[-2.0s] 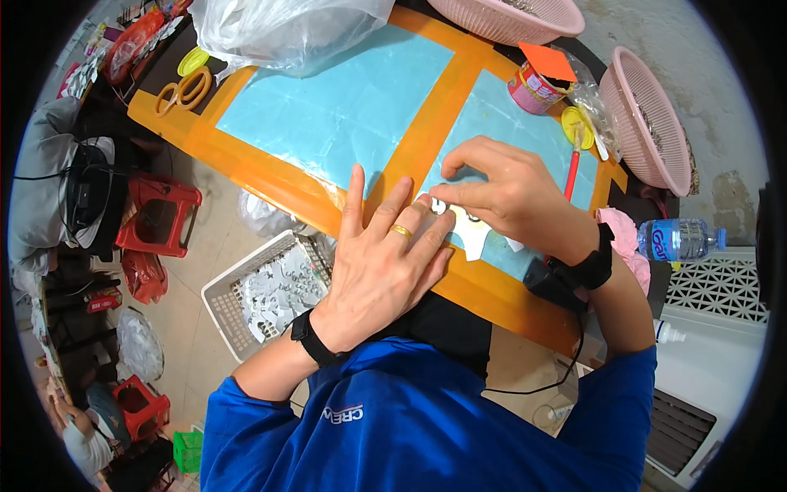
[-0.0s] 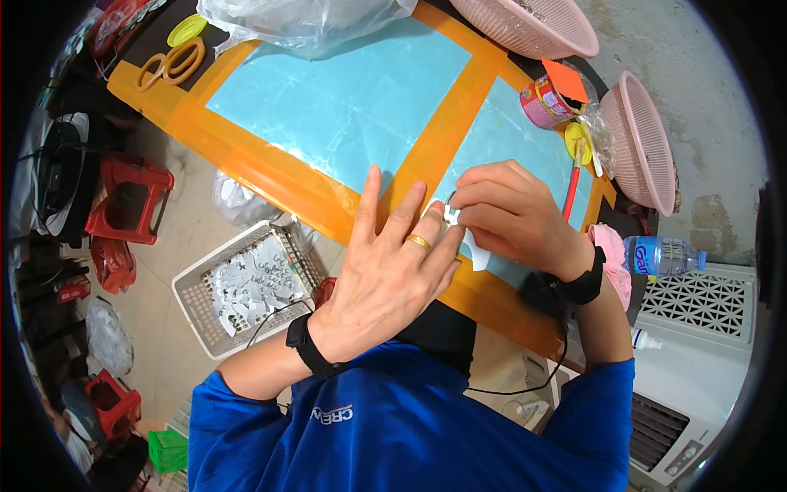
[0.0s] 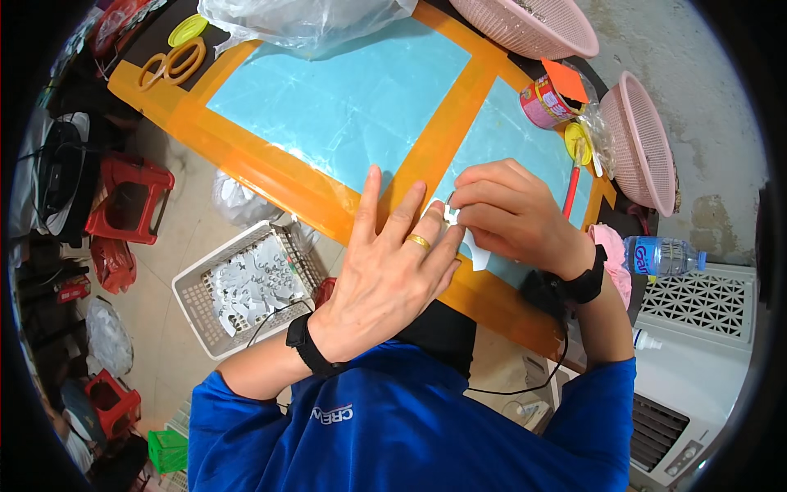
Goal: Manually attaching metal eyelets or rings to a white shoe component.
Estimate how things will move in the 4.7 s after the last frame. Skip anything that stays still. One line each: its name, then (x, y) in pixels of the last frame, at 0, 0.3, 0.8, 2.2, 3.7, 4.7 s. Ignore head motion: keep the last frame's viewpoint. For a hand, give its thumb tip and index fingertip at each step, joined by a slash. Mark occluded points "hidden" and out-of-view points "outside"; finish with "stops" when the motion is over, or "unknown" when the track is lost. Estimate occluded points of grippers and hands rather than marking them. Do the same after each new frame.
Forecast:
white shoe component: (472, 246) (477, 238) (477, 239) (476, 239) (471, 243) (450, 235)
left hand: (441, 261)/(456, 229) (444, 260)/(452, 224) (440, 259)/(458, 225) (441, 260)/(460, 225) (420, 244)/(452, 221) (403, 233)/(414, 179)
right hand: (470, 222)/(469, 219) (470, 209)/(456, 194) (456, 214)/(439, 198) (462, 210)/(466, 205) (484, 232)/(477, 219) (469, 237)/(461, 215)

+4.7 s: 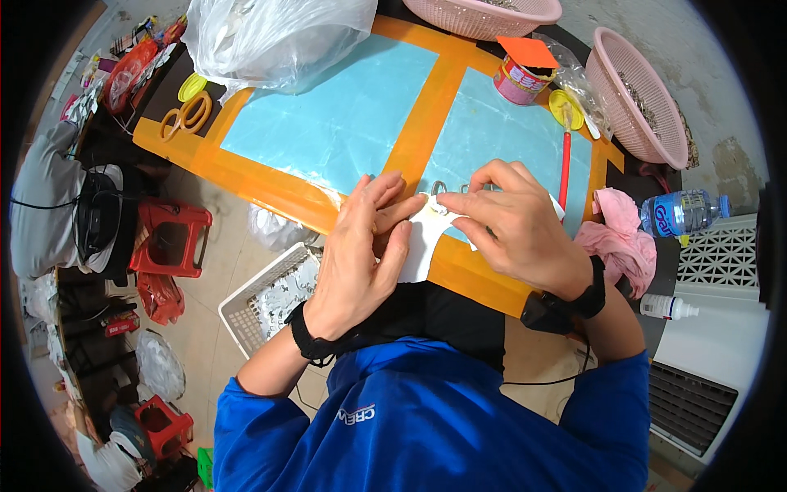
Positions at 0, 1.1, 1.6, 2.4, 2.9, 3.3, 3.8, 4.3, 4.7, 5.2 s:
left hand: (399, 227)/(396, 176) (403, 215)/(421, 200) (403, 213)/(415, 195) (383, 229)/(409, 211) (409, 220)/(424, 201) (416, 215)/(434, 204) (415, 217)/(433, 201) (426, 213)/(431, 201) (423, 212)/(427, 202) (398, 230)/(428, 211)
right hand: (461, 222)/(445, 201) (454, 213)/(454, 193) (453, 213)/(458, 199) (454, 215)/(456, 208) (455, 215)/(455, 204) (454, 216)/(457, 203) (452, 219)/(454, 208) (448, 216)/(450, 202) (447, 212)/(449, 207) (460, 219)/(457, 214)

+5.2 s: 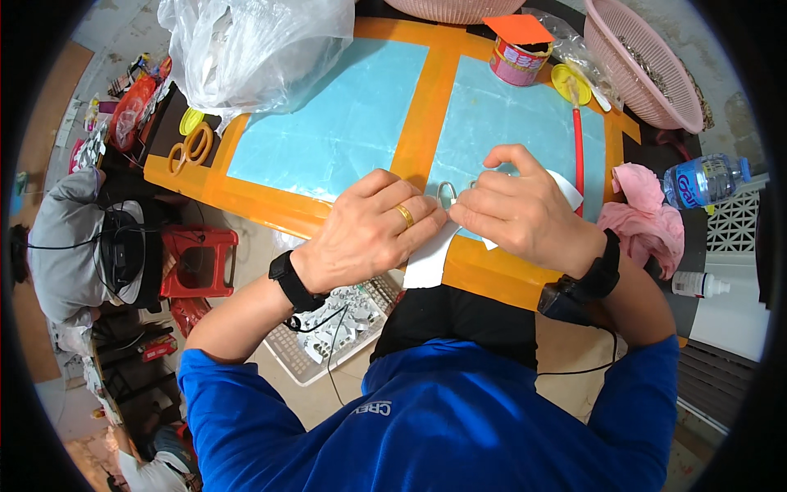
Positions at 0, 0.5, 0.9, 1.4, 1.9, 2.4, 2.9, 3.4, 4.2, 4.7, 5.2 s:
white shoe component: (445, 234) (449, 227) (451, 226) (452, 228) (451, 232) (468, 219) (450, 226) (443, 226) (445, 229) (475, 218) (460, 214)
left hand: (412, 235)/(439, 213) (400, 258)/(435, 222) (415, 269)/(437, 221) (430, 274)/(438, 227) (434, 280)/(435, 238) (431, 275)/(435, 229) (430, 274)/(437, 220) (394, 261)/(410, 218) (420, 252)/(428, 223) (416, 254)/(435, 219) (420, 259)/(433, 212)
right hand: (473, 217)/(470, 213) (480, 232)/(479, 223) (490, 243)/(475, 215) (494, 250)/(476, 214) (488, 248)/(476, 219) (514, 249)/(497, 218) (488, 242)/(459, 206) (483, 252)/(464, 221) (482, 251)/(470, 223) (524, 236)/(491, 215) (480, 257)/(458, 232)

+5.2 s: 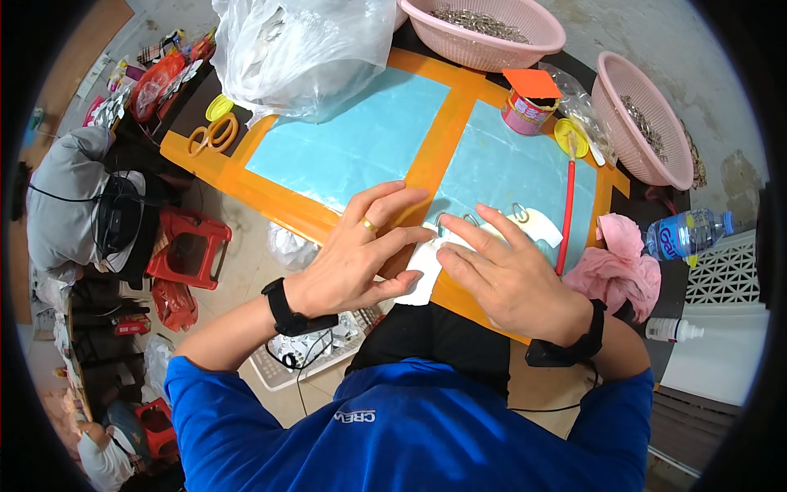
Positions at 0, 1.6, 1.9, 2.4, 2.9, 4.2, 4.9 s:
white shoe component: (455, 240) (460, 252) (447, 245) (474, 242) (472, 242) (485, 236) (494, 230)
left hand: (412, 276)/(431, 235) (411, 289)/(442, 236) (381, 266)/(369, 200) (423, 283)/(451, 248) (427, 226)/(437, 191) (478, 225)/(468, 203) (487, 227)/(464, 184)
right hand: (468, 281)/(451, 255) (486, 262)/(459, 240) (481, 260)/(455, 239) (495, 231)/(482, 219) (488, 240)/(481, 211) (503, 245)/(491, 206) (507, 245)/(496, 211)

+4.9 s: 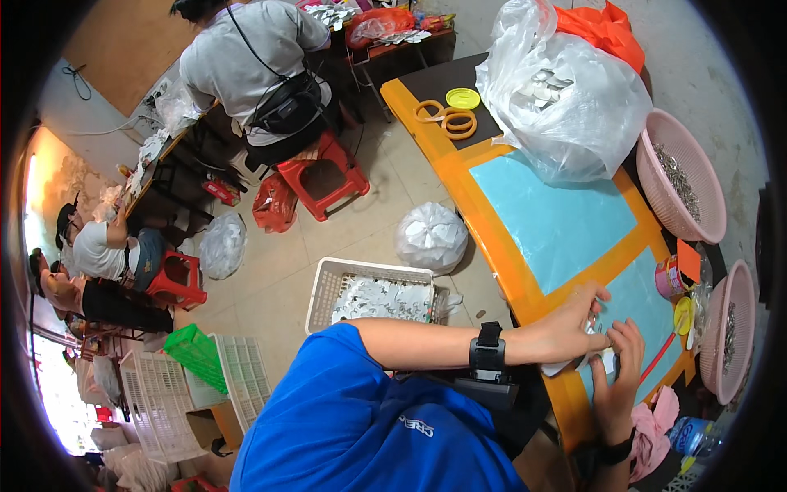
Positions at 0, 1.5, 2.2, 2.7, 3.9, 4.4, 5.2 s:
white shoe component: (600, 348) (589, 341) (586, 344) (585, 347) stops
metal ring: hidden (592, 310) (587, 314) (585, 315) (583, 319) (580, 320) (576, 321)
left hand: (601, 343)/(606, 302) (586, 331)/(595, 321) (583, 330)/(604, 306) (579, 341)/(589, 325) (580, 339)/(602, 308) (574, 347)/(602, 310) (575, 338)/(598, 304)
right hand: (598, 364)/(610, 335) (583, 356)/(610, 319) (579, 361)/(604, 322) (580, 361)/(604, 327) (577, 363)/(601, 330) (576, 364)/(599, 330) (568, 373)/(594, 325)

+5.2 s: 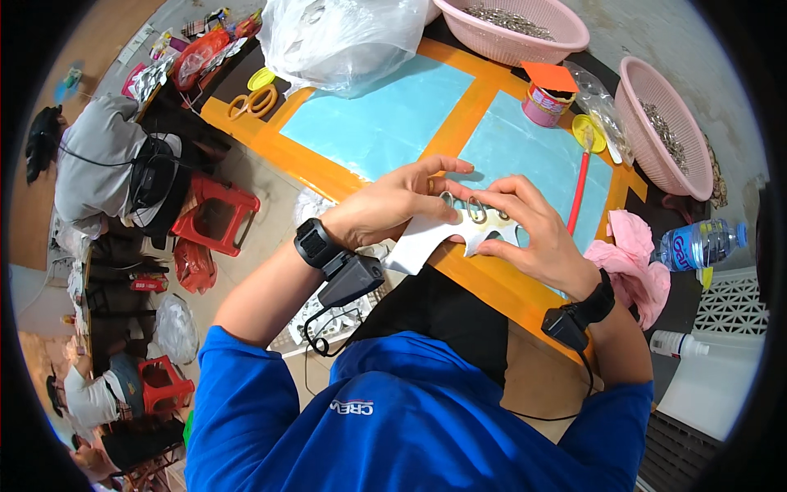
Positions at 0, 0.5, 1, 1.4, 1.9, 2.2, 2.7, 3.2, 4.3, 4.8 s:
white shoe component: (475, 226) (476, 219) (477, 225) (475, 228) (477, 237) (480, 238) (480, 248) (488, 252) (476, 242) (474, 243)
metal ring: (446, 200) (446, 196) (446, 201) (446, 206) (446, 211) (447, 215) (446, 234) hidden (444, 221) (444, 215)
left hand: (455, 217)/(470, 173) (447, 205)/(462, 170) (459, 246)/(472, 159) (453, 253)/(472, 176) (454, 230)/(473, 187) (458, 223)/(474, 191) (471, 207)/(486, 213) (479, 256)/(493, 234) (467, 248)/(481, 204) (461, 249)/(474, 189)
right hand: (479, 256)/(471, 193) (493, 232)/(481, 186) (491, 234)/(484, 193) (491, 238)/(481, 196) (497, 245)/(476, 196) (496, 246)/(474, 198) (501, 242)/(473, 199) (483, 241)/(477, 199) (487, 249)/(476, 199) (484, 248)/(469, 210)

